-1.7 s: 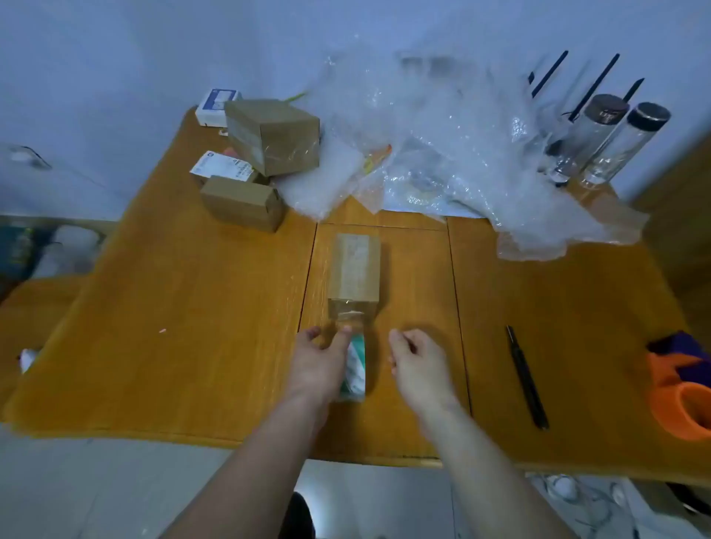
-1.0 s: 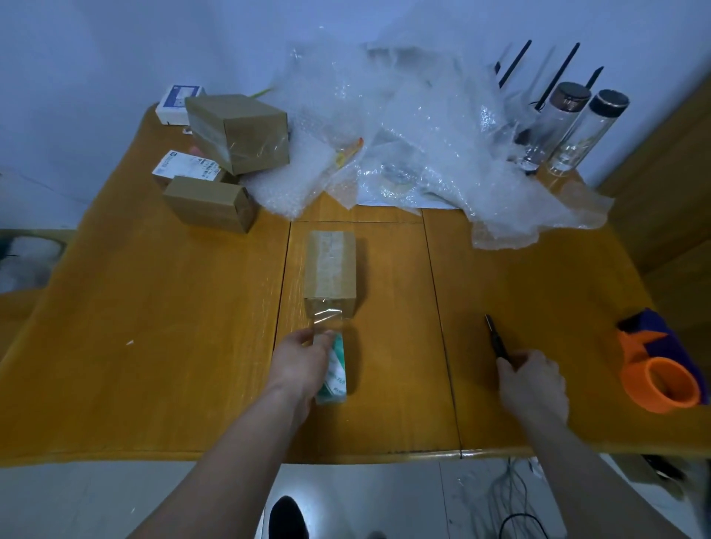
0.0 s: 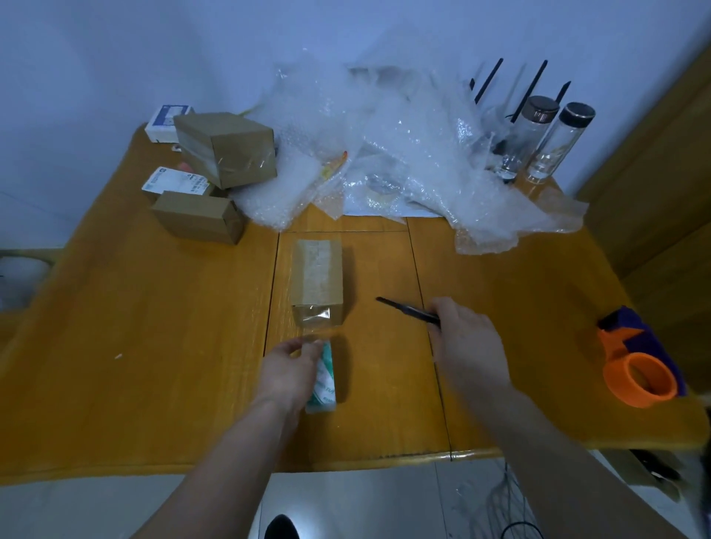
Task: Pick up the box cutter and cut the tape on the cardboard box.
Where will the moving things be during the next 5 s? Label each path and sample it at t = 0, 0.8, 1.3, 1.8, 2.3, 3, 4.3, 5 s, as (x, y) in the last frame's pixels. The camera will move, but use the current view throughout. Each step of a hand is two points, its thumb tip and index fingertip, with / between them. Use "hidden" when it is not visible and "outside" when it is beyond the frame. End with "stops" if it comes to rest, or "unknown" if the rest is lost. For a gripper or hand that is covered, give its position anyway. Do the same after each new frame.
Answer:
black box cutter: (431, 319) (335, 301) (336, 308) (340, 315) (340, 321) (336, 325) (350, 321) (322, 294)
clear tape roll with green core: (321, 377) (320, 380) (320, 388) (321, 389) (323, 389) (324, 389) (325, 404) (325, 406)
left hand: (317, 337)/(308, 333) (312, 335)/(309, 335) (314, 345)/(313, 345) (313, 343)/(314, 347) (315, 345)/(314, 349) (313, 347)/(316, 350) (316, 359)/(318, 361) (317, 357)/(322, 359)
right hand: (432, 321)/(431, 314) (333, 303)/(340, 306) (347, 310)/(330, 307) (356, 315)/(342, 316) (363, 321)/(335, 312) (351, 330)/(337, 322) (375, 323)/(354, 324) (308, 311)/(323, 288)

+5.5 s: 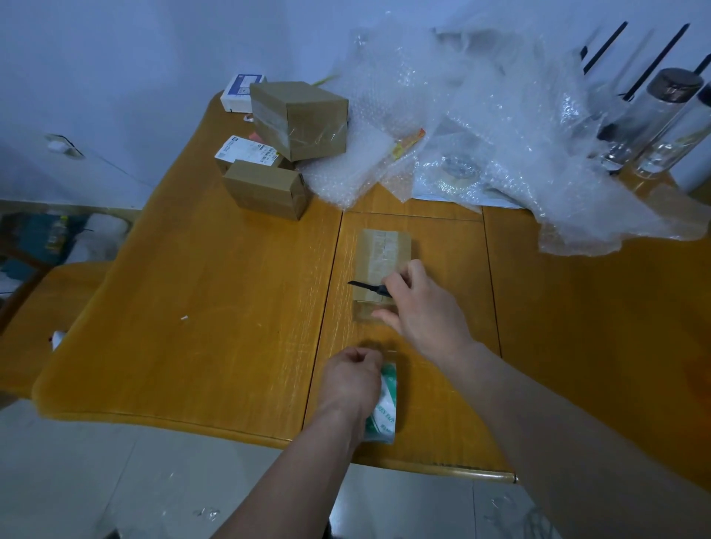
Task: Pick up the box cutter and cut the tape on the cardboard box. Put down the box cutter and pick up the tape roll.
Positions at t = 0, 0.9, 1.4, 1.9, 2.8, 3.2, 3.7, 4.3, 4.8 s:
black box cutter: (397, 293) (395, 296) (403, 299) (399, 295) (399, 299) (542, 341) (564, 384) (559, 390) (561, 394)
right hand: (376, 314)/(393, 289) (371, 316)/(393, 292) (385, 308)/(395, 288) (366, 318)/(398, 290) (371, 318)/(394, 292) (533, 340)/(535, 337) (564, 378)/(577, 380) (557, 380)/(569, 383) (551, 369)/(575, 372)

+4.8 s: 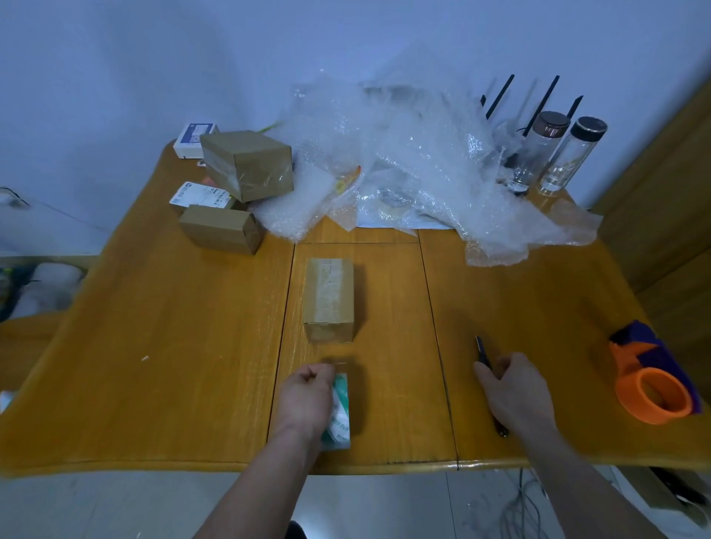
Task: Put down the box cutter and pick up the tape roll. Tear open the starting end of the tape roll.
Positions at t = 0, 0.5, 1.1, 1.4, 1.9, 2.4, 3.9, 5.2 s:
black box cutter: (490, 385) (613, 423) stops
clear tape roll with green core: (336, 411) (350, 257) outside outside outside outside outside outside
left hand: (331, 360)/(337, 365) (322, 116)/(353, 135) unknown
right hand: (477, 363)/(499, 364) (330, 111)/(326, 27) unknown

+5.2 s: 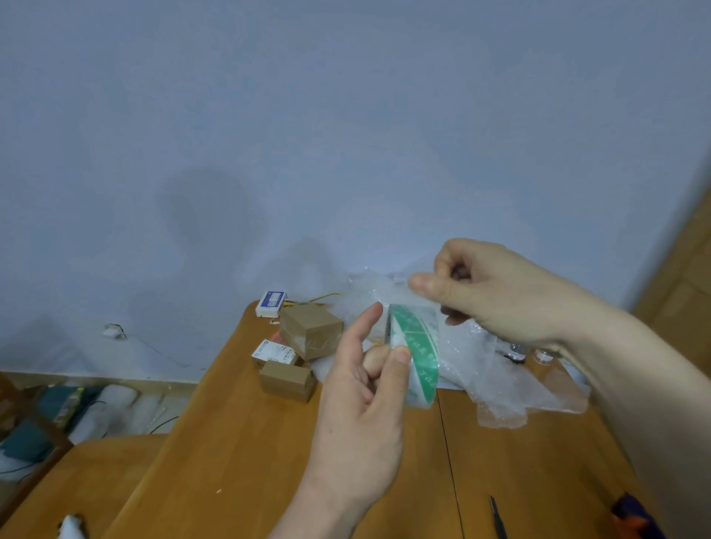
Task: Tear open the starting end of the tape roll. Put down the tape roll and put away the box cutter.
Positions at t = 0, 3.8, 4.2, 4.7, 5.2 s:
black box cutter: (501, 531) outside (512, 519) (523, 497) (512, 507)
clear tape roll with green core: (412, 356) outside stops
left hand: (403, 353)/(392, 305) outside/(500, 527) (504, 508)/(509, 508) (514, 475)/(514, 482) (501, 469)/(506, 478)
right hand: (408, 274)/(436, 288) outside (513, 530)/(513, 527) (524, 493)/(514, 490) (513, 509)/(502, 496)

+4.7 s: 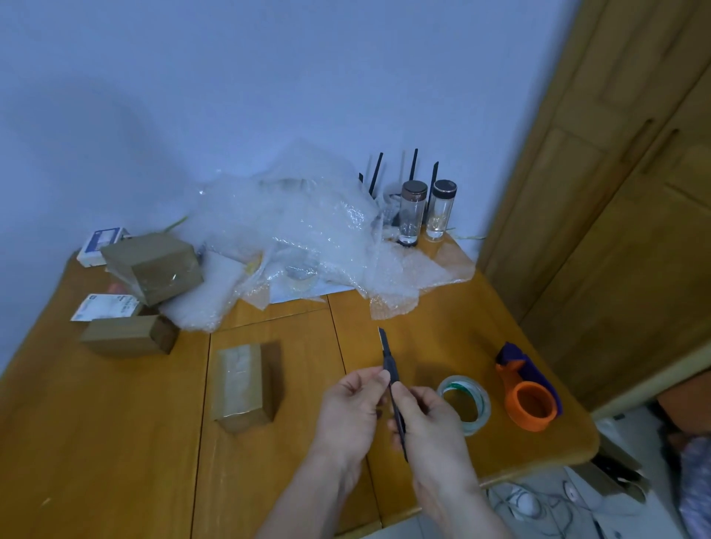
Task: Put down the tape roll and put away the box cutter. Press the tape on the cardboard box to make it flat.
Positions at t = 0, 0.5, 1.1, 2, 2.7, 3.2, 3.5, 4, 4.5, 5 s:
black box cutter: (396, 393) (388, 405) (395, 415) (400, 425) stops
small taped cardboard box: (242, 387) (242, 387) (242, 387) (242, 387) (242, 387) (242, 387) (242, 387) (240, 387) (248, 408) (256, 419)
left hand: (386, 371)/(390, 377) (374, 368)/(381, 375) (380, 401)/(391, 402) (391, 429)/(387, 406) (370, 424)/(368, 400) (251, 421)/(266, 406) (211, 404)/(217, 366) (224, 428)/(220, 379) (239, 456)/(231, 395) (245, 472)/(245, 409)
right hand: (391, 393)/(379, 393) (382, 412)/(376, 398) (398, 425)/(397, 415) (402, 434)/(403, 426) (383, 418)/(388, 424) (265, 399)/(270, 409) (238, 396)/(243, 374) (242, 404)/(244, 372) (259, 431)/(254, 395) (262, 447)/(261, 411)

